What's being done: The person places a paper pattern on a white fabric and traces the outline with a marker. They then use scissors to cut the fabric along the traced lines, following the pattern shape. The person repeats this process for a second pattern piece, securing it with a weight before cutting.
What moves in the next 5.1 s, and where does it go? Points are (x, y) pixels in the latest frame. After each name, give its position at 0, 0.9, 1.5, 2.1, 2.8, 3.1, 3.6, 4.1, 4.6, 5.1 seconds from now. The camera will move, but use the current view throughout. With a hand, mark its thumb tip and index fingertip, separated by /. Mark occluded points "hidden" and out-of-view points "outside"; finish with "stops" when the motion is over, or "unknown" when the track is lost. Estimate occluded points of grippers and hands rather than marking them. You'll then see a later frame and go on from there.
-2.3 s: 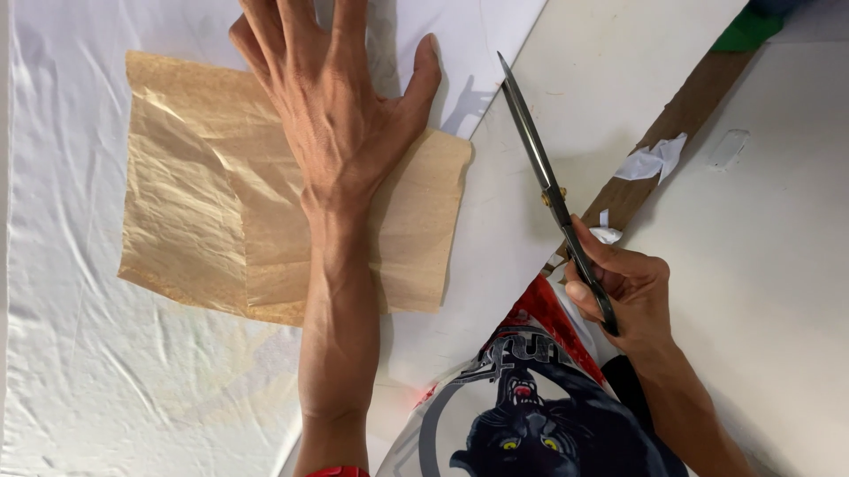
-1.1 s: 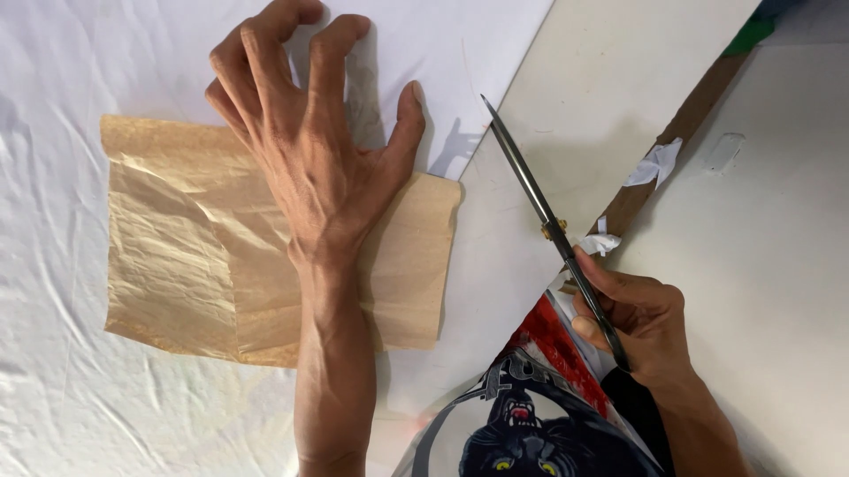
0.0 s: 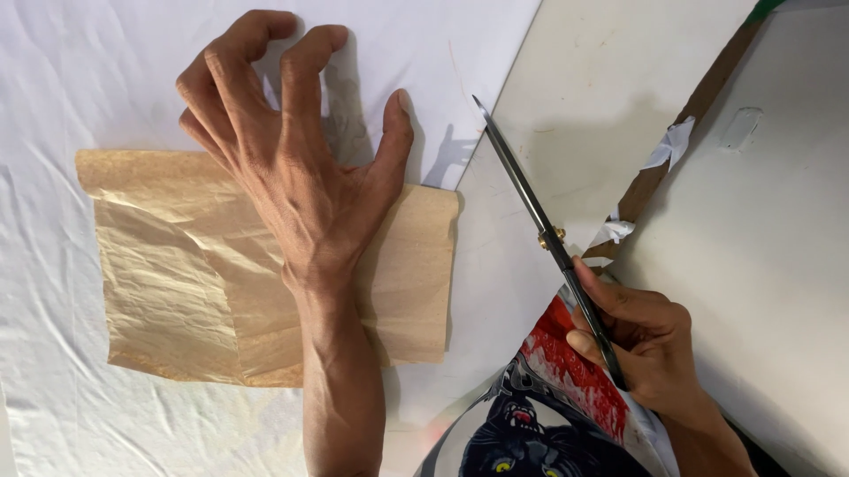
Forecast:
black tailor's scissors: (552, 238) (550, 236) (541, 228) (519, 217) (500, 209) (493, 198) (478, 191) (471, 181) (462, 162) (454, 143)
right hand: (566, 336)/(581, 259) (564, 337)/(581, 258) (555, 332)/(573, 252) (522, 325)/(545, 246) (493, 320)/(519, 243) (486, 312)/(511, 233) (472, 305)/(496, 231) (465, 295)/(485, 220) (446, 280)/(473, 201) (432, 263)/(462, 180)

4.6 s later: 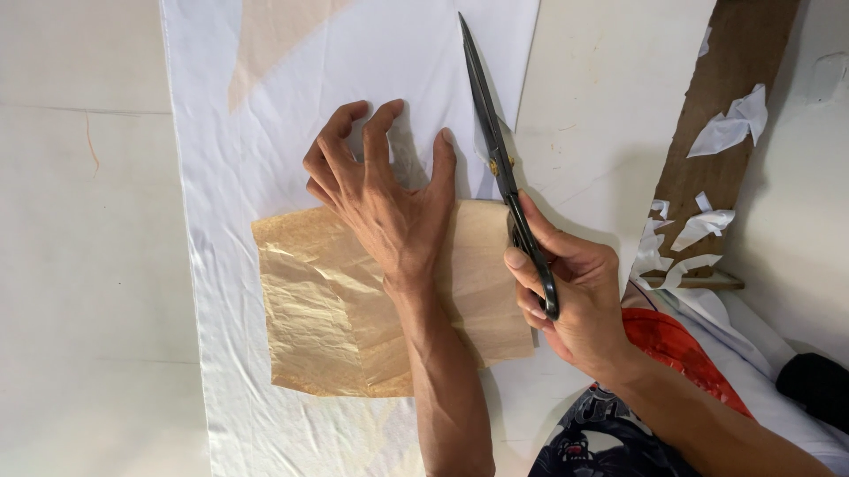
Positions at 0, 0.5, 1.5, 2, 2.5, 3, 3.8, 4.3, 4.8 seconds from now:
black tailor's scissors: (501, 164) (491, 151) (483, 121) (480, 108) (478, 94) (478, 79) (465, 54) (588, 124) (666, 61)
right hand: (511, 261)/(520, 194) (495, 247)/(506, 180) (496, 210)/(502, 150) (495, 194)/(498, 137) (488, 179)/(497, 121) (490, 159)/(489, 108) (474, 135)/(471, 93) (613, 206)/(614, 145) (749, 143)/(722, 68)

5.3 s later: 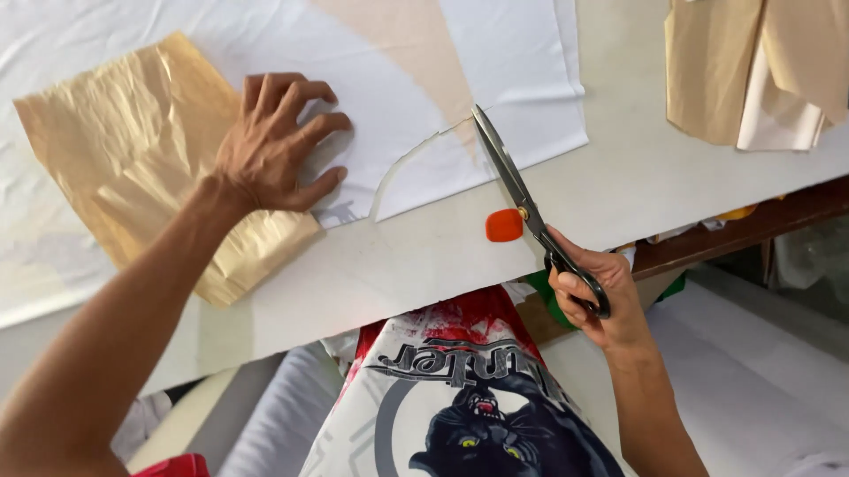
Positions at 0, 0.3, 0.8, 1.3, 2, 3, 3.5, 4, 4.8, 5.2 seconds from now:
black tailor's scissors: (527, 212) (590, 202) (653, 123) (644, 121) stops
brown paper pattern marked SF: (162, 166) (162, 166) (162, 166) (163, 170) (129, 185) (252, 141) (252, 140) (243, 140) (257, 128) (266, 129)
left hand: (342, 170)/(342, 125) (356, 166)/(347, 126) (431, 157)/(447, 126) (190, 203)/(188, 214) (260, 173)/(246, 152) (148, 242)/(107, 241) (117, 252)/(111, 256) (95, 252)/(93, 261) (108, 250)/(106, 256) (123, 253)/(122, 262)
right hand: (558, 280)/(547, 233) (623, 262)/(610, 221) (620, 189)/(651, 164) (591, 164)/(602, 144) (390, 130)/(387, 107) (420, 69)/(440, 14) (436, 75)/(440, 60) (432, 76)/(446, 77) (428, 37)/(454, 33) (441, 25)/(471, 28)

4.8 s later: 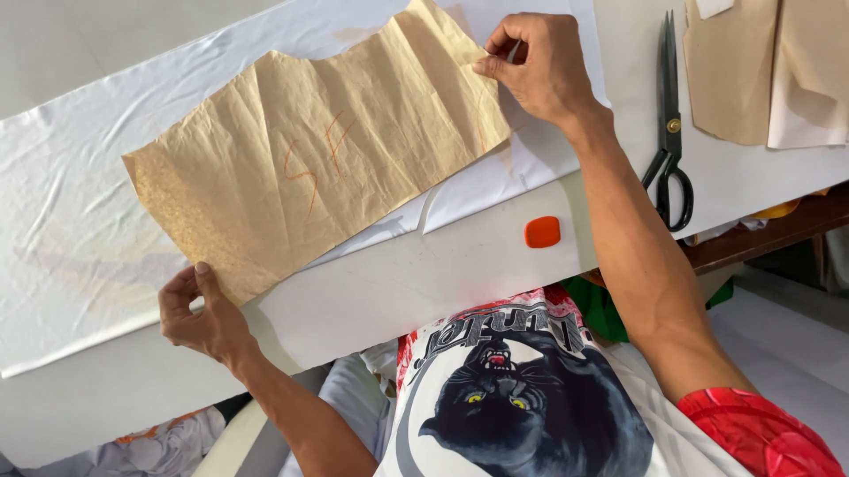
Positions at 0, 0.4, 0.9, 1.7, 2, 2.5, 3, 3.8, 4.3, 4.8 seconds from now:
brown paper pattern marked SF: (321, 156) (329, 156) (326, 156) (329, 176) (325, 178) (337, 171) (332, 173) (323, 176) stops
left hand: (198, 267)/(197, 272) (210, 270)/(208, 277) (211, 269)/(209, 277) (187, 263)/(186, 271) (187, 261)/(186, 269) (194, 256)/(190, 263) (196, 254)/(186, 262) (479, 121)/(466, 86) (197, 281)/(180, 294) (200, 262)/(192, 273)
right hand: (467, 68)/(490, 63) (477, 57)/(505, 57) (473, 63)/(502, 64) (494, 125)/(522, 131) (551, 103)/(556, 111) (507, 156)/(506, 133) (500, 158)/(504, 136) (492, 166)/(501, 148) (483, 168)/(501, 145) (484, 163)/(500, 143)

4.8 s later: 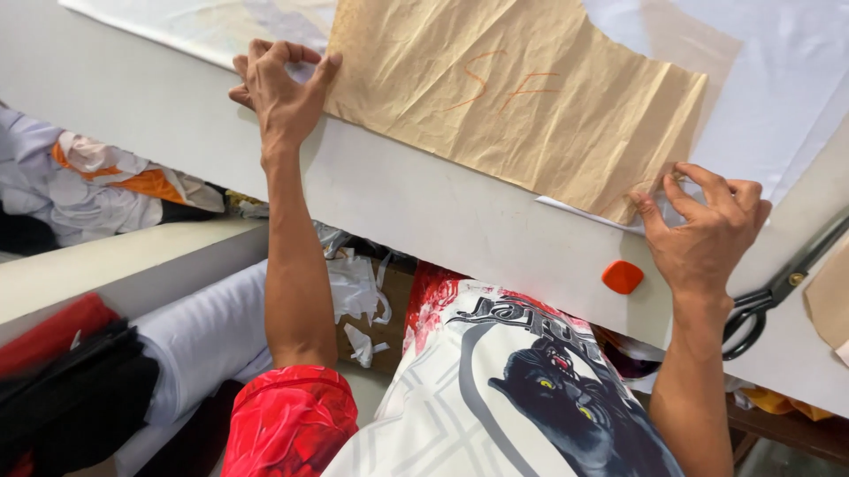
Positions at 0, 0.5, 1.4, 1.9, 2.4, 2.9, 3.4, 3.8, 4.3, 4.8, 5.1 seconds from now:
black tailor's scissors: (792, 277) (792, 277) (792, 277) (792, 277) (792, 277) (792, 277) (792, 277) (792, 277) (792, 277) (793, 283) (738, 300)
black ball bearing weight: hidden hidden hidden hidden outside (492, 69) (487, 77) stops
left hand: (335, 61)/(316, 64) (339, 58)/(324, 64) outside unknown
right hand: (634, 188)/(664, 183) (635, 191)/(665, 186) (643, 191)/(662, 192) (637, 194)/(665, 182) (633, 194)/(670, 188) (631, 189)/(664, 188) (628, 188)/(665, 188) (641, 190)/(670, 180) (699, 215)/(709, 210) (736, 325)/(800, 305) (731, 360)/(759, 328)

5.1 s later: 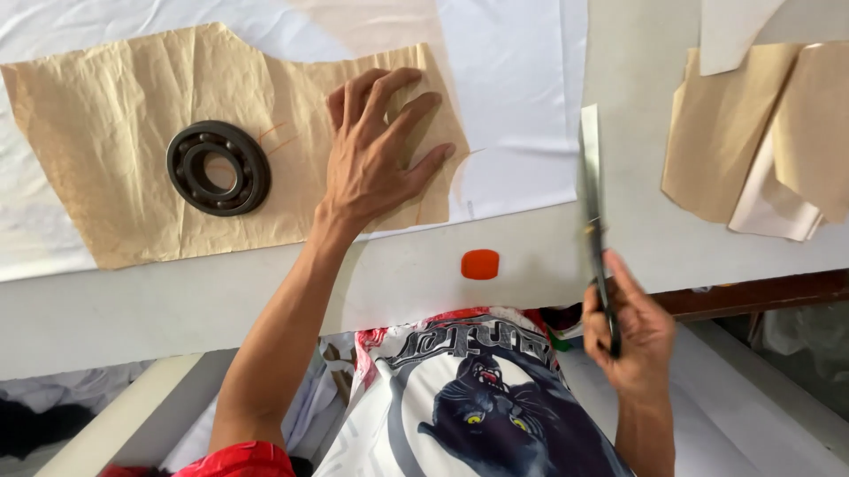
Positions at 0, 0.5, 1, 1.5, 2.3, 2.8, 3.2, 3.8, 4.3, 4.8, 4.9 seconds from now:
black tailor's scissors: (594, 231) (524, 257) (520, 242) (516, 235) (516, 222) (509, 211) (502, 200) (496, 184) (490, 172) (484, 159) (486, 160)
left hand: (451, 144)/(434, 102) (453, 141)/(434, 99) (452, 136)/(431, 97) (450, 133)/(431, 95) (455, 141)/(427, 81) (456, 139)/(428, 82) (456, 137)/(430, 81) (454, 137)/(432, 78) (453, 129)/(431, 75) stops
right hand: (603, 302)/(618, 255) (569, 338)/(549, 278) (529, 318)/(540, 262) (522, 311)/(533, 257) (523, 297)/(534, 241) (515, 288)/(526, 229) (505, 278)/(517, 219) (499, 262)/(512, 201) (495, 251)/(506, 187) (485, 239)/(500, 178) (486, 241)/(501, 180)

